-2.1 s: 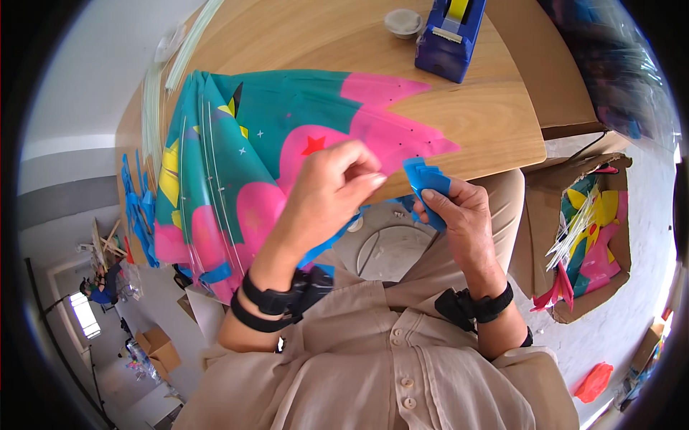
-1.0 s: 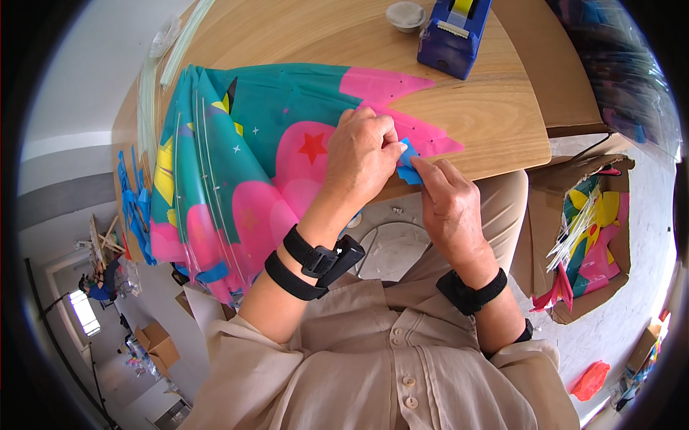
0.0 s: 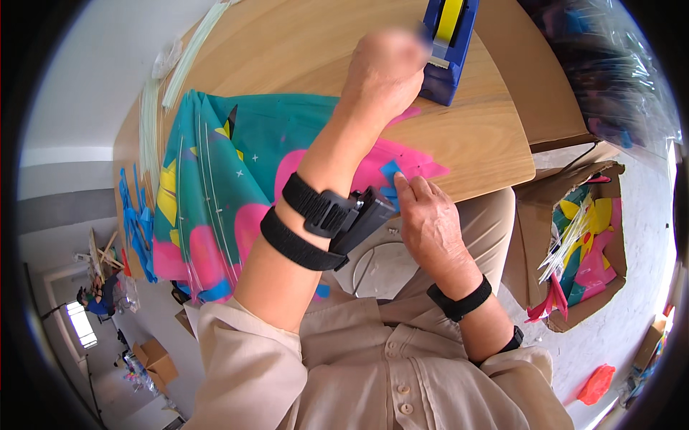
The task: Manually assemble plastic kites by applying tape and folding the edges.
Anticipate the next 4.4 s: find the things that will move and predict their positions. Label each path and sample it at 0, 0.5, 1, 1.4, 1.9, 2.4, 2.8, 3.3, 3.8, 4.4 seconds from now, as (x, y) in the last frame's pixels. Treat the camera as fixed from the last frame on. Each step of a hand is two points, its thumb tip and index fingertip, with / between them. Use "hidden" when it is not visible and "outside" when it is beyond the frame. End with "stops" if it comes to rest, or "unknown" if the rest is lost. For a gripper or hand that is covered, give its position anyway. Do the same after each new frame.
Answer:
teal and pink plastic kite sheets: (248, 183) (248, 183) (248, 183) (248, 183) (248, 183) (248, 183) (251, 189) (259, 191) (262, 186) (251, 172)
bunch of blue plastic ribbons: (391, 191) (391, 172) (389, 192) (389, 195) (390, 197) (391, 197) (392, 238) (421, 220) (421, 219) (413, 181)
left hand: (425, 46)/(417, 42) (432, 48)/(431, 53) (417, 65)/(418, 70) (410, 117)/(407, 123) (387, 161)/(383, 153) (379, 147)/(368, 131) (357, 170)/(371, 156) (309, 252)/(306, 244) (218, 262)/(209, 262) (398, 158)/(388, 163)
right hand: (406, 207)/(403, 176) (405, 207)/(403, 177) (404, 208)/(403, 177) (405, 207)/(403, 177) (406, 206)/(404, 176) (407, 206)/(403, 175) (410, 240)/(397, 216) (418, 218)/(409, 222) (419, 213)/(411, 219) (406, 177)/(400, 182)

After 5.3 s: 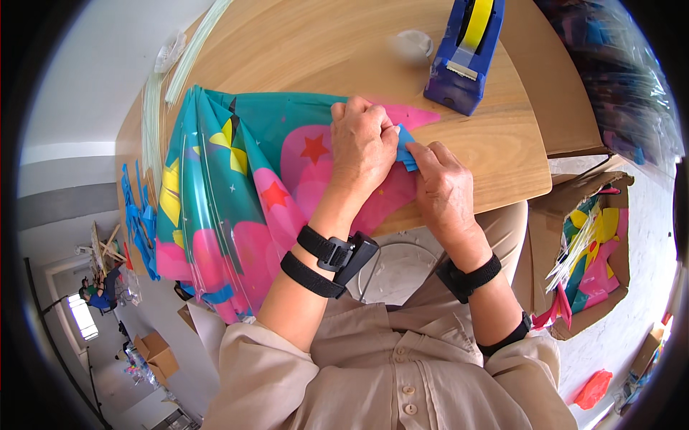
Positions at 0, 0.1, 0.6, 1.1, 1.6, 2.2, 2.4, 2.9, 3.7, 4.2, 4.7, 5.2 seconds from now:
teal and pink plastic kite sheets: (264, 183) (264, 183) (264, 183) (264, 183) (264, 183) (264, 183) (264, 183) (264, 183) (252, 178) (219, 202) (236, 207) (231, 221)
bunch of blue plastic ribbons: (406, 154) (405, 153) (399, 153) (398, 155) (398, 156) (398, 157) (398, 155) (396, 154) (401, 179) (453, 237) (413, 264) (375, 287)
left hand: (393, 130)/(386, 130) (392, 129)/(386, 129) (382, 118)/(373, 111) (449, 52)/(443, 59) (453, 66)/(458, 77) (433, 89)/(430, 92) (414, 94)/(406, 99) (391, 123)/(383, 117) (355, 93)/(368, 75) (238, 264)/(243, 265) (249, 230)/(241, 228) (289, 223)/(269, 188)
right hand: (420, 167)/(412, 148) (418, 164)/(412, 145) (414, 163)/(412, 138) (412, 162)/(412, 143) (410, 163)/(411, 146) (412, 162)/(413, 148) (411, 161)/(411, 142) (412, 163)/(412, 141) (416, 189)/(409, 153) (449, 233)/(437, 222) unknown

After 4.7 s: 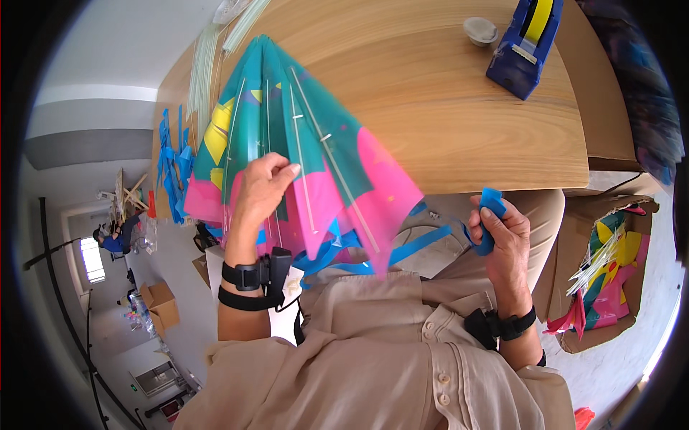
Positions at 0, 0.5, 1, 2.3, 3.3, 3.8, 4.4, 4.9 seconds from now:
teal and pink plastic kite sheets: (285, 150) (282, 159) (283, 157) (289, 149) (281, 143) (278, 143) (273, 141) (278, 145)
bunch of blue plastic ribbons: (458, 226) (417, 245) (497, 183) (471, 151) (448, 144) (440, 150) stops
left hand: (297, 171)/(289, 169) (341, 170)/(328, 132) (343, 164)/(341, 136) (363, 149)/(369, 133) (338, 94)/(334, 82) (343, 84)/(334, 74) (351, 92)/(344, 87) (342, 87)/(334, 88)

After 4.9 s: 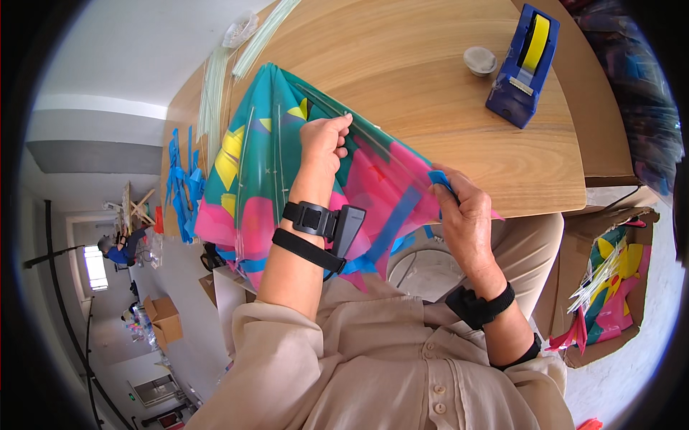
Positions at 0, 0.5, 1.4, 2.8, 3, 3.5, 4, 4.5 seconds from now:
teal and pink plastic kite sheets: (289, 177) (288, 179) (283, 177) (273, 180) (273, 181) (271, 180) (282, 179) (310, 172)
bunch of blue plastic ribbons: (440, 183) (435, 189) (419, 209) (350, 138) (351, 138) (370, 138) (390, 167) (414, 205)
left hand: (349, 119)/(341, 120) (331, 118)/(316, 112) (329, 140)/(330, 136) (335, 148)/(335, 146) (335, 150)/(335, 148) (337, 148)/(335, 144) (337, 145)/(318, 123) (318, 153)/(306, 135)
right hand: (439, 188)/(440, 177) (435, 195)/(434, 192) (428, 214)/(426, 204) (354, 143)/(358, 142) (356, 146)/(362, 141) (378, 149)/(386, 137) (340, 238)/(357, 222) (402, 205)/(398, 215)

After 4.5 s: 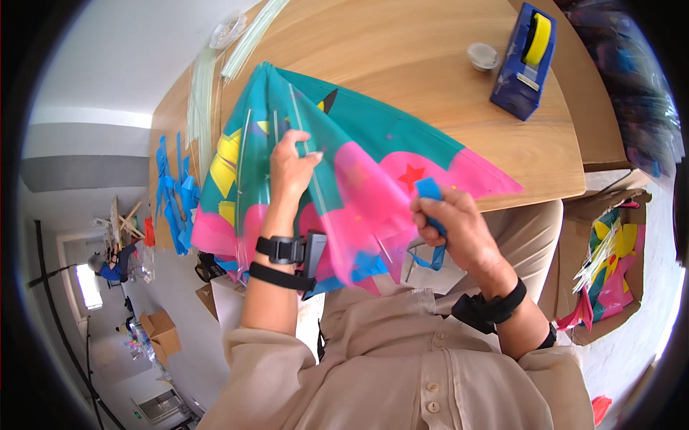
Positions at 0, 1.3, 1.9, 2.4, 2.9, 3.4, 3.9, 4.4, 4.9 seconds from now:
bunch of blue plastic ribbons: (431, 200) (505, 206) (500, 214) (484, 216) (486, 209) (488, 208) (485, 205) (484, 200) (483, 198)
left hand: (321, 153)/(308, 135) (483, 139)/(473, 137) (488, 197)/(480, 204) (477, 206)/(471, 206) (478, 195)/(475, 186) (467, 211)/(481, 189) (464, 210)/(483, 188) (464, 210)/(484, 187) (466, 88)/(469, 82)
right hand: (419, 201)/(414, 211) (508, 205)/(496, 215) (504, 214)/(494, 220) (492, 234)/(488, 227) (492, 228)/(490, 220) (492, 226)/(491, 219) (492, 222)/(491, 209) (492, 226)/(494, 196) (491, 225)/(493, 195)

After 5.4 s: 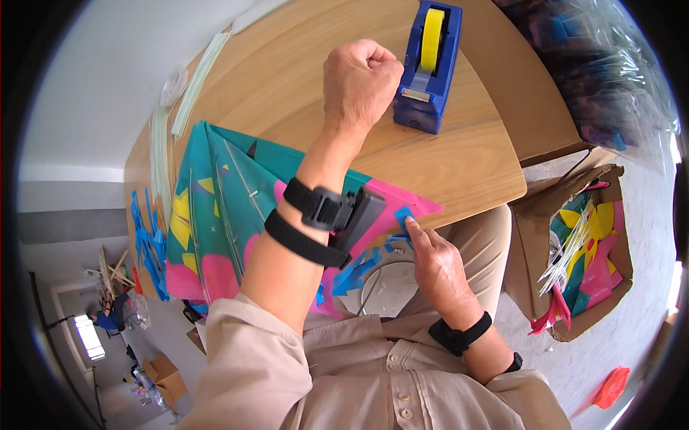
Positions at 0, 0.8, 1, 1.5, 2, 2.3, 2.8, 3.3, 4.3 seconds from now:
bunch of blue plastic ribbons: (404, 224) (404, 224) (403, 225) (403, 224) (403, 223) (405, 223) (406, 223) (421, 221) (429, 232)
left hand: (392, 62)/(389, 57) (408, 89)/(409, 96) (407, 98)/(407, 106) (407, 104)/(408, 114) (360, 149)/(360, 157) (320, 212)/(319, 219) (323, 202)/(320, 206) (324, 201)/(321, 207) (329, 207)/(324, 213)

